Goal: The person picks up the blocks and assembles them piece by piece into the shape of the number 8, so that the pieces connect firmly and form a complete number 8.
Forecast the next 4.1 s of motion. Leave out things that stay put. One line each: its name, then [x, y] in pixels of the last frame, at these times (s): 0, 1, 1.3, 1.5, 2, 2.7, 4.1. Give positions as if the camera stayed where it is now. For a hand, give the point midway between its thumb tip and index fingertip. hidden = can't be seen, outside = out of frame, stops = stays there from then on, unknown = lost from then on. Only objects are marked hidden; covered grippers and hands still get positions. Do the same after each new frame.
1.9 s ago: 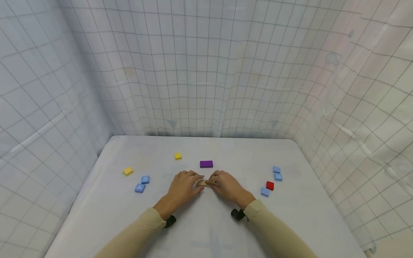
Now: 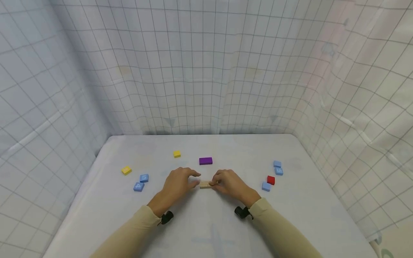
light blue square block: [144, 178] [144, 178] [145, 175] [150, 174] [166, 172] [177, 171] [194, 174]
left hand: [193, 180] [146, 175] [144, 176] [149, 176] [164, 175] [176, 173] [191, 175]

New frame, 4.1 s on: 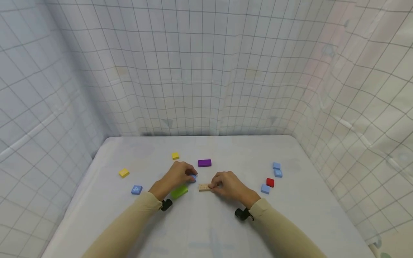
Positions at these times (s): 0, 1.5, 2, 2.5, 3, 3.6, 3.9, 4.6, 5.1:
light blue square block: [137, 190] [137, 190] [137, 190] [137, 190] [137, 190] [137, 190] [137, 189] [141, 193] [153, 198]
left hand: [190, 177] [192, 182] [192, 182] [189, 175] [174, 165] [145, 178] [139, 189] [140, 194] [151, 200]

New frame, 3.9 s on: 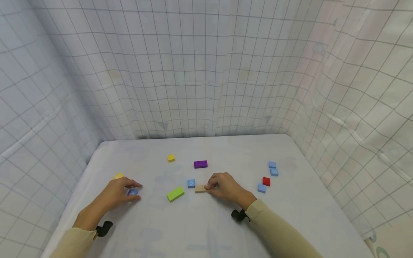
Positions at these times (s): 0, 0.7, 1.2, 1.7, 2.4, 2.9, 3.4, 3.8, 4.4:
light blue square block: [133, 193] [137, 196] [149, 201] [161, 208] [176, 212] [190, 206] [190, 199] [191, 197] [191, 196]
left hand: [135, 193] [136, 198] [147, 203] [158, 211] [174, 214] [186, 206] [187, 200] stops

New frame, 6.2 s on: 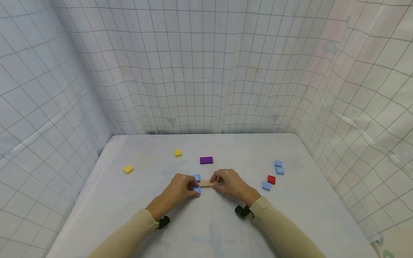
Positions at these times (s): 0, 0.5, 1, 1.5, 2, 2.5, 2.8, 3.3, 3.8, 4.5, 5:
light blue square block: [267, 186] [267, 186] [267, 186] [267, 186] [267, 186] [267, 186] [266, 186] [261, 186] [254, 186] [245, 183] [239, 182]
right hand: [206, 184] [206, 183] [211, 183] [224, 181] [242, 181] [257, 185] [258, 187] [253, 187] [246, 187] [238, 186] [232, 185]

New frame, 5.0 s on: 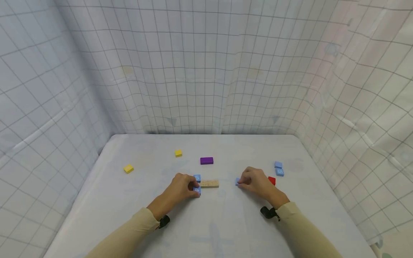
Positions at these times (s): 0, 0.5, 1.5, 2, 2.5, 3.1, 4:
light blue square block: [239, 182] [232, 180] [225, 178] stops
right hand: [232, 185] [226, 183] [219, 182] [217, 181] stops

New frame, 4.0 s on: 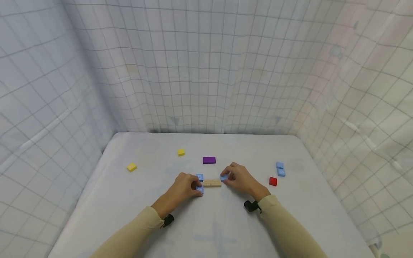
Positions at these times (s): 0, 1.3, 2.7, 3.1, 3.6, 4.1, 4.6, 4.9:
right hand: [216, 179] [219, 179] [256, 178] [262, 183] [264, 184] [264, 184] [261, 185] [259, 186]

